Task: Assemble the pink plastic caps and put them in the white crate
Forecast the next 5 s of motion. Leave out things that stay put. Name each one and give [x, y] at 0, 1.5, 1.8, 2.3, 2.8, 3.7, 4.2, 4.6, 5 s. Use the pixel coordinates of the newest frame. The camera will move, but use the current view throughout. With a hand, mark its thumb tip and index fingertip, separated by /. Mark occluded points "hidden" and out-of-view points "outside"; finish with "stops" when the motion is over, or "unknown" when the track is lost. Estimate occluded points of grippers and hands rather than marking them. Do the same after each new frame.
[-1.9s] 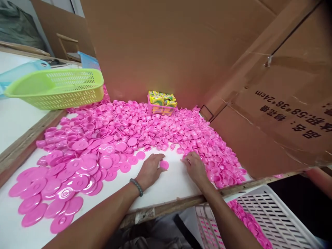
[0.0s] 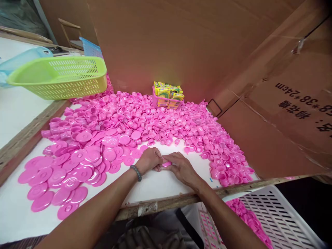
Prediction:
pink cap disc: [167, 164] [167, 165] [171, 170] hidden hidden hidden hidden hidden hidden
pink cap disc: [144, 149] [144, 149] [144, 149] [161, 157] [167, 160] [169, 155] [174, 166] [171, 165] [171, 164]
small pink cap insert: hidden hidden hidden hidden [182, 148] [180, 149] [183, 162] [171, 163] hidden
left hand: [169, 161]/[162, 158] [170, 165]/[162, 159] [170, 165]/[164, 163] [163, 161]/[162, 155] [166, 162]/[168, 154] [167, 155]/[168, 157] [176, 173]/[176, 158] [173, 166]/[175, 155] [168, 167]/[175, 152]
right hand: [166, 165]/[163, 160] [167, 168]/[169, 165] [170, 169]/[170, 169] [236, 191]/[233, 183] [183, 151]/[182, 155] [180, 150]/[179, 154] [185, 163]/[182, 165] [179, 166]/[174, 170] [177, 167]/[173, 169]

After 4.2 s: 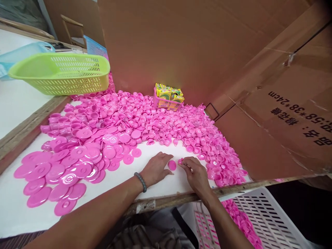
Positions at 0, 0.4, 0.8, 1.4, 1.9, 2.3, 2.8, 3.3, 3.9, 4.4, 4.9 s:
pink cap disc: [172, 165] [169, 164] [169, 164] [167, 164] [167, 165] [168, 166] [169, 166] [168, 166] [168, 169] [180, 169] hidden
pink cap disc: [136, 153] [136, 153] [136, 153] [136, 153] [136, 153] [136, 153] [136, 153] [136, 153] [136, 153] [147, 154] [158, 155]
small pink cap insert: [181, 162] [169, 163] hidden hidden hidden hidden hidden hidden hidden hidden hidden
left hand: [173, 172]/[174, 158] [171, 166]/[173, 155] [166, 166]/[173, 152] [169, 162]/[165, 161] [171, 160]/[164, 157] [170, 164]/[164, 159] [171, 164]/[163, 161] [167, 166]/[163, 161] [170, 166]/[164, 160] [157, 152]/[151, 151] [161, 156]/[161, 155]
right hand: [182, 163]/[180, 165] [176, 165]/[172, 169] [174, 167]/[170, 169] [169, 167]/[166, 159] [167, 167]/[166, 159] [166, 170]/[167, 159] [165, 170]/[165, 161] [168, 168]/[166, 163] [166, 171]/[168, 166] [178, 172]/[180, 165] [224, 185]/[223, 177]

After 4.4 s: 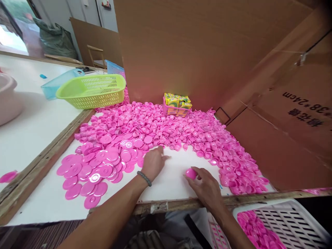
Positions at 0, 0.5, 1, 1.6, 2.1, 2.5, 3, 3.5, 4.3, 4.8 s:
pink cap disc: [159, 158] [169, 160] [172, 163] [173, 163] [173, 165] [174, 165] [173, 165] [174, 166] stops
small pink cap insert: hidden hidden [195, 156] [174, 162] hidden hidden hidden hidden hidden hidden
left hand: [168, 157]/[163, 155] [173, 161]/[172, 159] [175, 167]/[173, 160] [175, 167]/[174, 158] [174, 169]/[175, 159] [176, 169]/[175, 163] [177, 163]/[170, 161] [176, 163]/[168, 160] [175, 169]/[170, 163] [178, 166]/[171, 164]
right hand: [189, 176]/[191, 170] [240, 193]/[239, 185] [196, 157]/[194, 161] [178, 166]/[175, 169] [178, 167]/[172, 168] [177, 163]/[175, 165] [175, 169]/[172, 159] [172, 168]/[170, 163] [173, 172]/[174, 170] [177, 167]/[175, 164]

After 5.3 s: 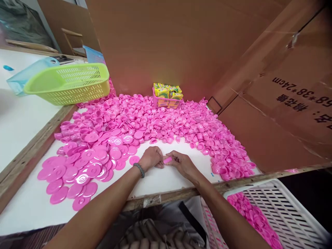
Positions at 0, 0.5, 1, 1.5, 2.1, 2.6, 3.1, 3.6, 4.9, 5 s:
pink cap disc: [168, 160] [167, 161] [166, 159] [167, 157] [167, 162] [167, 162] [166, 163] [167, 163] [281, 222] hidden
left hand: [170, 159]/[163, 157] [171, 159]/[163, 156] [170, 154]/[162, 156] [170, 158]/[163, 155] [170, 160]/[163, 156] [169, 161]/[162, 156] [167, 163]/[163, 156] [169, 162]/[162, 156] [157, 147]/[155, 141] [157, 147]/[156, 140]
right hand: [167, 162]/[166, 161] [167, 163]/[166, 157] [168, 161]/[167, 157] [166, 162]/[167, 155] [166, 164]/[165, 158] [165, 163]/[166, 162] [165, 167]/[165, 159] [162, 168]/[166, 165] [258, 201]/[273, 188] [236, 192]/[244, 179]

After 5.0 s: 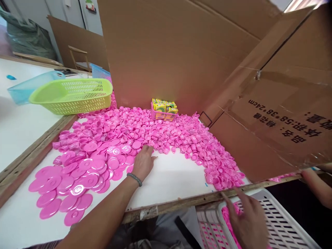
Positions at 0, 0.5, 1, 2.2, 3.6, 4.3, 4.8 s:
pink cap disc: hidden [153, 156] [154, 155] [133, 170] [160, 166] [155, 163] [158, 163]
left hand: [155, 156]/[154, 150] [154, 155]/[152, 156] [156, 157]/[154, 156] [129, 166]/[126, 162] [157, 171]/[157, 164] [154, 167]/[158, 158] [158, 167]/[157, 155]
right hand: [228, 198]/[234, 186] [163, 153]/[161, 149] [165, 154]/[163, 152] [164, 157]/[163, 153] [167, 160]/[165, 164] [162, 165]/[157, 168] [163, 162]/[159, 166]

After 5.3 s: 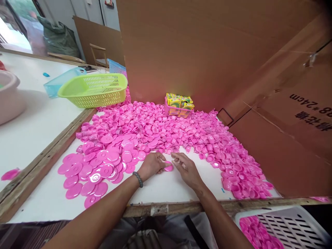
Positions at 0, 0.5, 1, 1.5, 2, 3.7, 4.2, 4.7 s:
pink cap disc: [168, 166] [168, 165] [168, 167] [169, 167] [169, 167] [239, 197] hidden hidden
pink cap disc: hidden hidden hidden hidden hidden hidden [172, 157] [172, 167]
left hand: [172, 163]/[166, 161] [171, 162]/[163, 160] [173, 165]/[166, 161] [173, 166]/[165, 161] [172, 165]/[166, 164] [156, 148]/[157, 142] [170, 158]/[171, 157] [174, 166]/[171, 168]
right hand: [173, 163]/[170, 156] [167, 167]/[166, 162] [166, 171]/[168, 163] [166, 170]/[167, 164] [168, 169]/[168, 164] [218, 191]/[225, 181] [231, 191]/[232, 182] [186, 163]/[184, 164]

